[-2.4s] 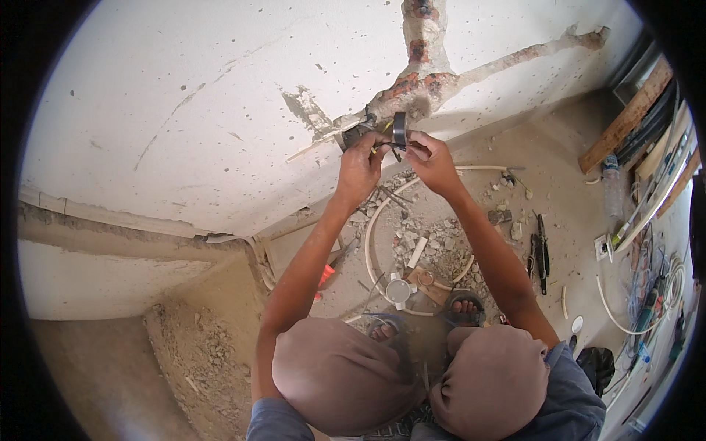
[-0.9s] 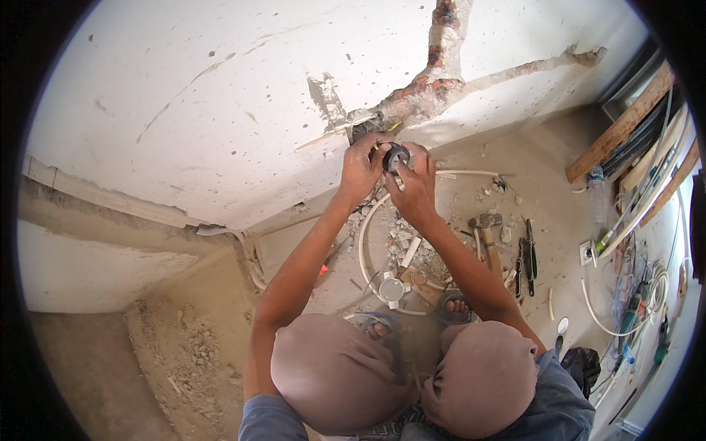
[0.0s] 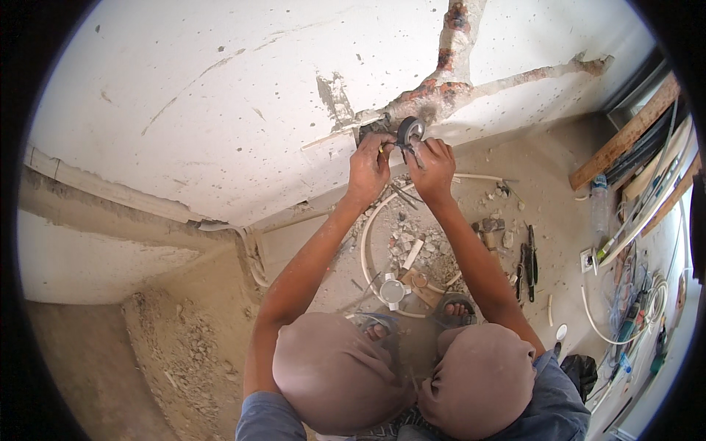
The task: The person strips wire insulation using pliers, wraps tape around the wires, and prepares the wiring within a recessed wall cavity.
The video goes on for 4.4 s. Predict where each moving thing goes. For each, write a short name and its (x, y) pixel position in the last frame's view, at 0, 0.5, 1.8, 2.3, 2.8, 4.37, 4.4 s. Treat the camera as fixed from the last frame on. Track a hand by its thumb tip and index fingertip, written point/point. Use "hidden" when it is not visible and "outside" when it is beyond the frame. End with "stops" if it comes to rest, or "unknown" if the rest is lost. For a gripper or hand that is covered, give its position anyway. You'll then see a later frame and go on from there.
black electrical tape roll: (410, 131) (411, 133) (396, 141) (394, 132) (392, 133) (411, 149) (408, 152)
bundle of electrical wires: (393, 144) (390, 144) (377, 146) (377, 146) (376, 147) (386, 141) (385, 139)
right hand: (408, 154)/(410, 139) (411, 155)/(414, 147) (412, 127)/(400, 136) (406, 138)/(392, 127) (424, 143)/(401, 129) (401, 155)/(405, 132) (399, 159)/(404, 136)

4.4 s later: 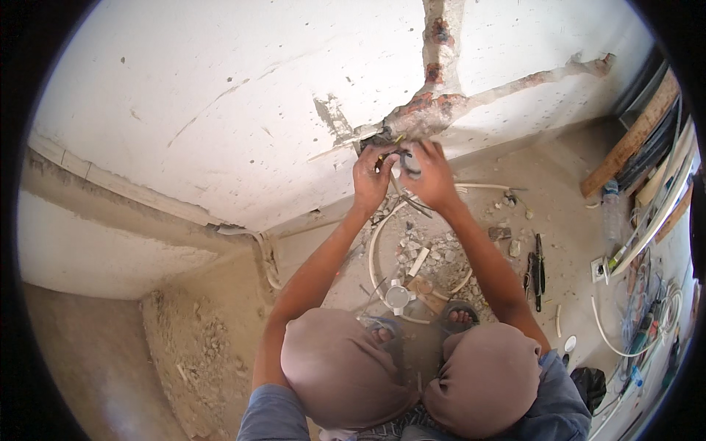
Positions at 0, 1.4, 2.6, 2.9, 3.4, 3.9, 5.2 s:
black electrical tape roll: (410, 163) (447, 281) stops
left hand: (397, 156)/(395, 148) (382, 154)/(383, 147) (388, 151)/(388, 151) (388, 152)/(390, 148) (392, 153)/(392, 146) (395, 146)/(392, 141) (400, 160)/(395, 151)
right hand: (404, 170)/(408, 148) (408, 160)/(402, 152) (423, 127)/(422, 123) (416, 141)/(410, 132) (405, 161)/(412, 151) (399, 169)/(407, 165) (419, 163)/(409, 143)

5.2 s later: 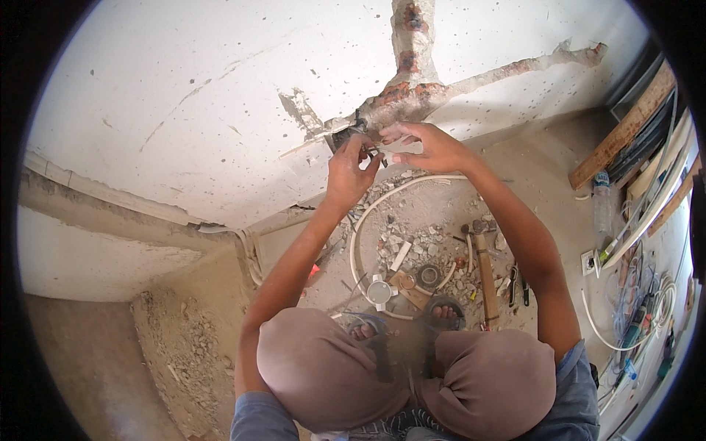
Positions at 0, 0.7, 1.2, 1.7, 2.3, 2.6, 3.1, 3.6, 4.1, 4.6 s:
right hand: (393, 155)/(384, 135) (385, 140)/(383, 138) (397, 136)/(391, 137) (388, 131)/(389, 128) (384, 145)/(388, 132) (380, 140)/(387, 131) (385, 152)/(387, 146) (382, 144)/(383, 148) (382, 136)/(386, 146) (383, 137)/(384, 145)

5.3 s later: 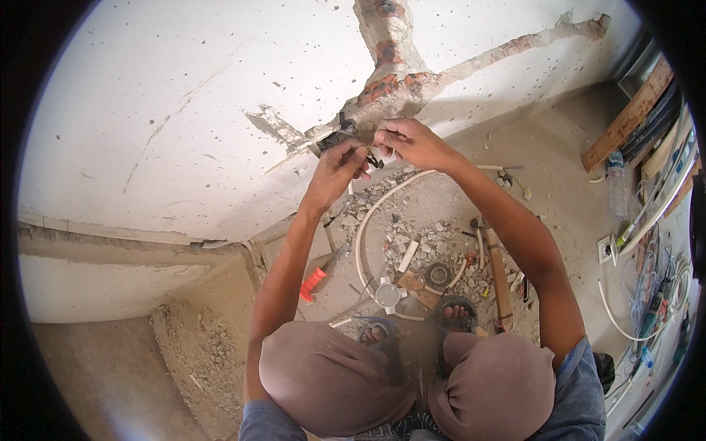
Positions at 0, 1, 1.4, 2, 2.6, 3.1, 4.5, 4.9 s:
green and black pliers: (545, 235) (545, 235) (545, 235) (545, 235) (545, 235) (545, 235) (545, 239) (512, 155)
right hand: (375, 135)/(381, 147) (373, 138)/(383, 156) (369, 142)/(381, 156) (371, 147)/(378, 158) (372, 146)/(380, 160) (401, 155)/(390, 149) (550, 255)/(554, 253) (523, 176)/(526, 177)

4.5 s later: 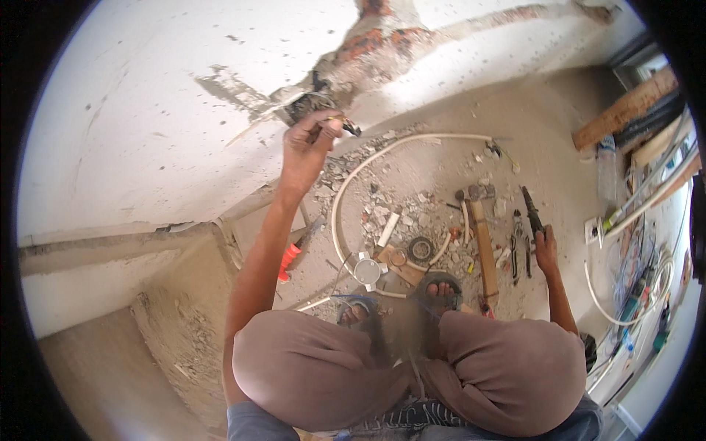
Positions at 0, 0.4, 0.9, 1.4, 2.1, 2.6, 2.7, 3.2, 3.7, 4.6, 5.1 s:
green and black pliers: (533, 215) (513, 126) (353, 112) (347, 139) (394, 114) (404, 158) (411, 156) (422, 130) (417, 163) (437, 122) (441, 147)
right hand: (537, 231)/(541, 230) (522, 151)/(523, 153) (436, 128)/(434, 115) (423, 151)/(433, 156) (439, 138)/(431, 93) (432, 139)/(412, 178) (430, 148)/(417, 178) (438, 145)/(438, 104) (427, 161)/(411, 177) (446, 128)/(443, 107) (442, 163)/(436, 152)

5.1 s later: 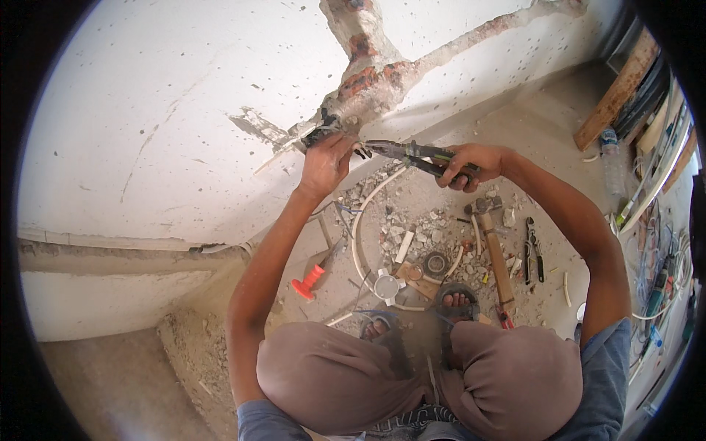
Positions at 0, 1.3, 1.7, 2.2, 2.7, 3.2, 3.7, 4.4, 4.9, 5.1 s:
green and black pliers: (414, 154) (412, 147) (396, 156) (421, 141) (412, 159) (408, 125) (414, 160) (428, 128) (413, 120) (409, 121)
bundle of electrical wires: (359, 147) (358, 147) (344, 152) (364, 141) (361, 148) (360, 141) (361, 147) (361, 145) stops
right hand: (443, 179)/(438, 169) (432, 163)/(442, 159) (432, 180)/(429, 162) (447, 158)/(436, 126) (437, 184)/(439, 180) (443, 143)/(430, 107) (434, 168)/(431, 186) (472, 136)/(466, 127) (458, 115)/(448, 107) (456, 113)/(445, 105)

